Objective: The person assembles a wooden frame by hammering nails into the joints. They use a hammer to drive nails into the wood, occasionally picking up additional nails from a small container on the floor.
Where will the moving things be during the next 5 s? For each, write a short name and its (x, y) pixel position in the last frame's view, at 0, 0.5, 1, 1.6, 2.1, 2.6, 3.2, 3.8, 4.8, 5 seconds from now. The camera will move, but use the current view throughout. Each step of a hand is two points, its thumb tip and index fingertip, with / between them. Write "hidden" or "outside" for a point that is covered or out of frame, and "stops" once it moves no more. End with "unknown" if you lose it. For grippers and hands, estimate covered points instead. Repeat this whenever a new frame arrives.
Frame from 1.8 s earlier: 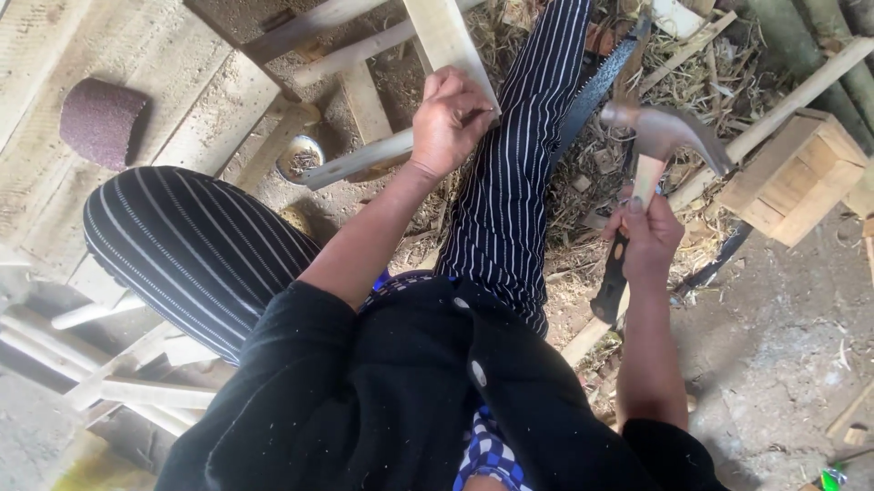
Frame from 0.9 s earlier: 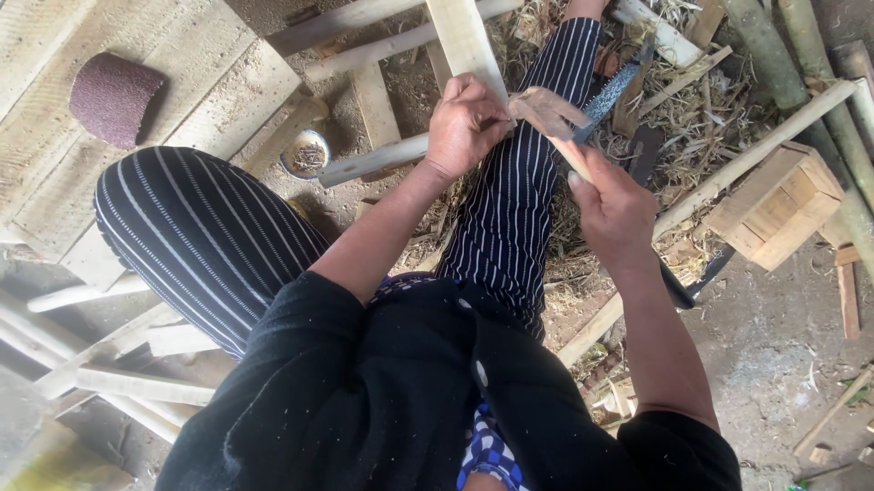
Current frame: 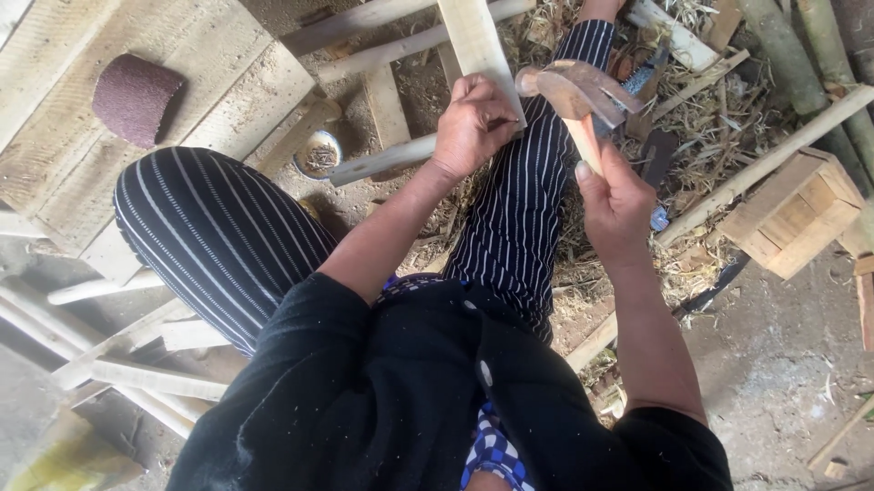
claw hammer with black grip: (590, 147) (585, 167) (595, 168) (618, 220) (566, 259) (561, 298) stops
left hand: (520, 131)/(514, 121) (520, 131)/(515, 116) (519, 131)/(513, 118) (470, 84)/(482, 81) (468, 180)/(453, 179) (482, 143)/(454, 103) (484, 142)/(464, 118) (490, 139)/(465, 108) (503, 133)/(504, 91) (503, 130)/(494, 95)
right hand: (580, 168)/(590, 136) (578, 178)/(588, 149) (594, 176)/(603, 150) (604, 223)/(613, 212) (556, 258)/(564, 254) (575, 127)/(571, 116) (514, 128)/(518, 114) (514, 130)/(513, 115) stops

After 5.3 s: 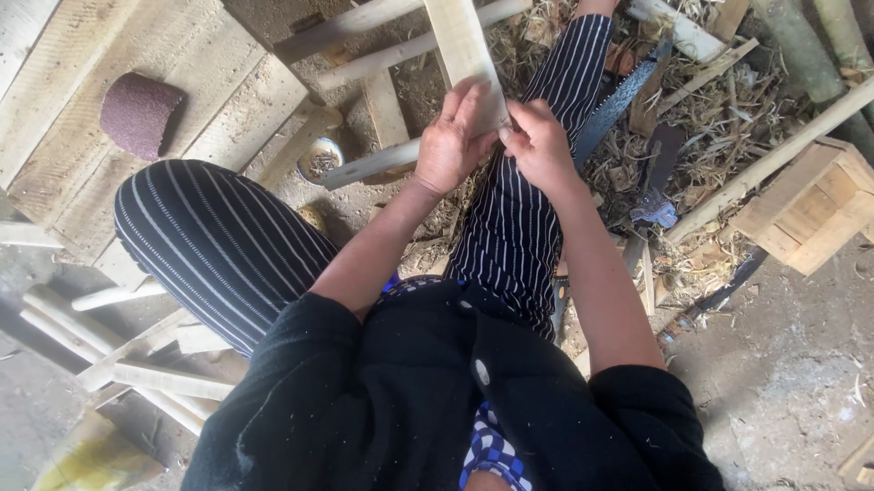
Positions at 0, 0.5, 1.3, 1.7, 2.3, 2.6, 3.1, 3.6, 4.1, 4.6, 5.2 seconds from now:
claw hammer with black grip: (560, 297) (560, 297) (560, 297) (560, 297) (560, 297) (560, 297) (560, 297) (560, 297) (560, 297) (560, 297) (588, 251)
left hand: (500, 129)/(479, 80) (495, 141)/(460, 134) (494, 140)/(461, 137) (494, 140)/(461, 135) (505, 120)/(502, 115) stops
right hand: (504, 133)/(501, 99) (504, 127)/(503, 106) (515, 125)/(508, 109) (507, 118)/(505, 106) (506, 118)/(498, 110) (504, 118)/(496, 112) (507, 122)/(495, 110) (542, 115)/(537, 95) (612, 256)/(623, 256) (579, 243)/(582, 250) (578, 247)/(580, 246)

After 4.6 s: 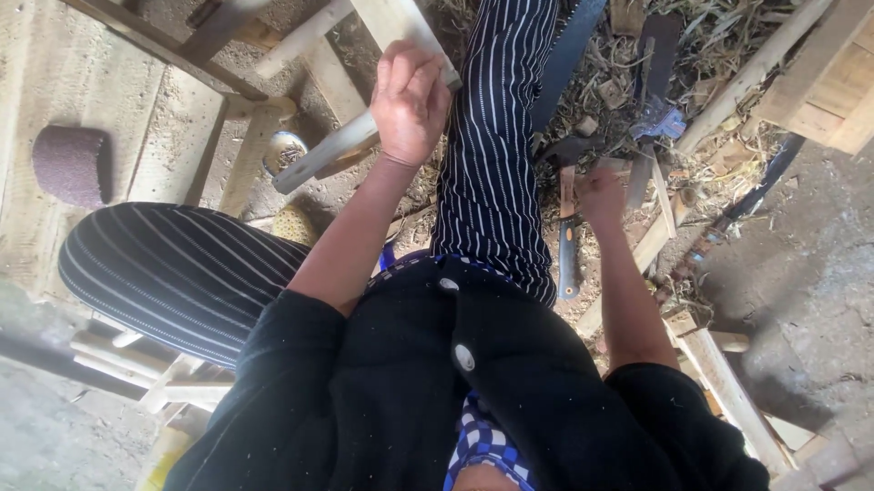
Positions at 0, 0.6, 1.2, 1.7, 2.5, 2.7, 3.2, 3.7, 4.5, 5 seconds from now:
claw hammer with black grip: (567, 209) (582, 191) (548, 98) (502, 99) (513, 103) (518, 105) (519, 110) (510, 107) stops
right hand: (577, 179)/(581, 186) (577, 183)/(579, 181) (554, 107)/(543, 101) (500, 103)/(496, 72) (503, 111)/(506, 80) (501, 105)/(499, 70) (500, 102)/(500, 67) (489, 106)/(487, 70) (487, 100)/(487, 64) (483, 103)/(480, 69)

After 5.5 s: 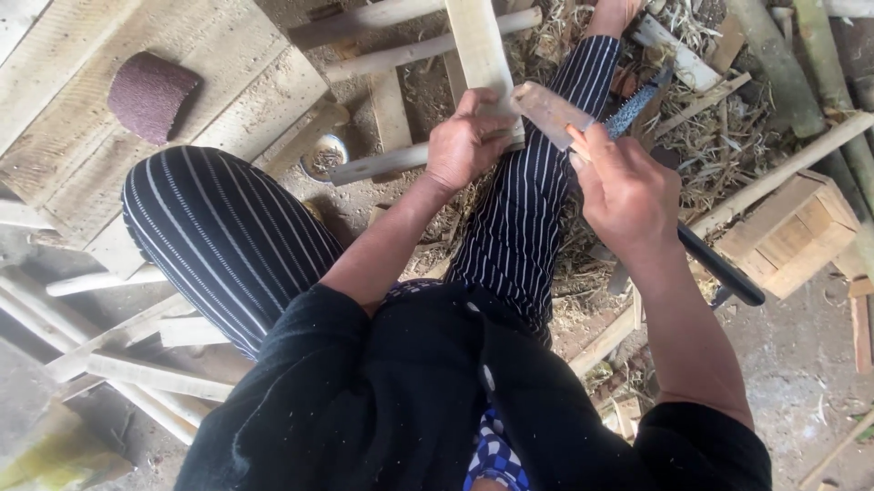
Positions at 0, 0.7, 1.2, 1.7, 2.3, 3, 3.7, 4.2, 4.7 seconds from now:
claw hammer with black grip: (604, 164) (597, 167) (602, 172) (611, 166) (617, 164) (590, 164) (621, 167) (627, 167) (593, 169)
left hand: (510, 139)/(505, 115) (515, 136)/(509, 116) (512, 140)/(513, 121) (511, 139)/(513, 119) (506, 141)/(510, 115) (505, 139)/(500, 95) stops
right hand: (577, 155)/(588, 124) (582, 155)/(581, 140) (587, 163)/(587, 136) (587, 155)/(596, 135) (591, 155)/(595, 124) (563, 158)/(569, 128) (601, 155)/(603, 123) (601, 155)/(604, 142) (573, 162)/(577, 142)

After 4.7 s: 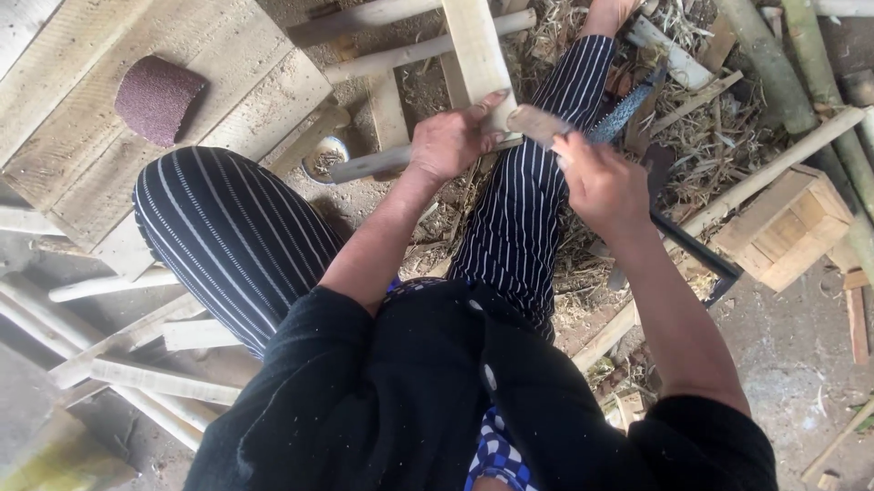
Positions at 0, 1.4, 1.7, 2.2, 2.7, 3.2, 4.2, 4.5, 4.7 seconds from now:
claw hammer with black grip: (590, 164) (612, 150) (630, 178) (641, 173) (630, 158) (587, 171) (615, 174) (592, 183) (586, 179)
right hand: (571, 158)/(574, 138) (597, 147)/(594, 136) (608, 167)/(626, 155) (612, 159)/(617, 149) (603, 152)/(602, 141) (566, 162)/(568, 159) (598, 174)/(599, 159) (575, 188)/(574, 191) (572, 177)/(573, 157)

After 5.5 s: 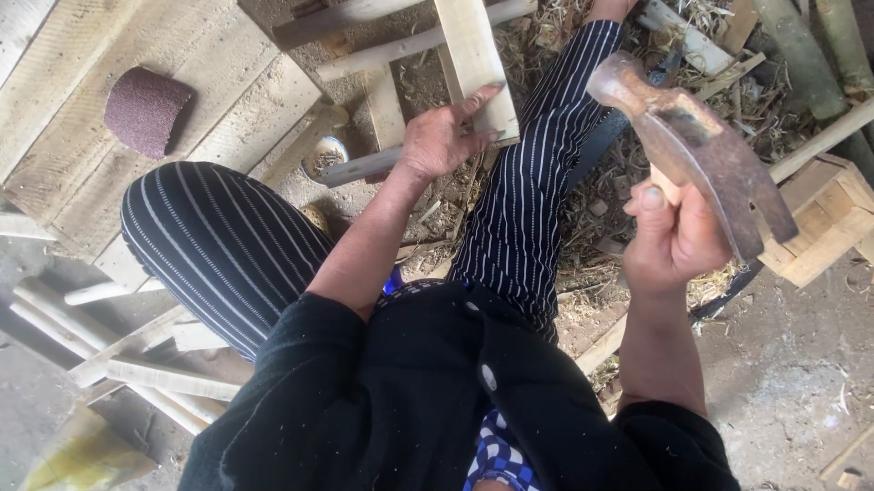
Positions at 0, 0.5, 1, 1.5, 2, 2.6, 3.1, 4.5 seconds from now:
claw hammer with black grip: (676, 191) (610, 163) (572, 167) (586, 162) (705, 188) (593, 277) (567, 273) hidden
left hand: (495, 137)/(493, 85) (494, 134)/(492, 84) (483, 99)/(483, 95) (493, 126)/(496, 83) (492, 120)/(489, 79) (464, 110)/(473, 124) (474, 153)/(472, 127) (500, 106)/(445, 59)
right hand: (656, 182)/(657, 169) (595, 161)/(593, 150) (554, 165)/(559, 157) (577, 162)/(580, 153) (693, 183)/(682, 184) (584, 265)/(586, 269) (558, 274)/(569, 273) (500, 149)/(516, 109)

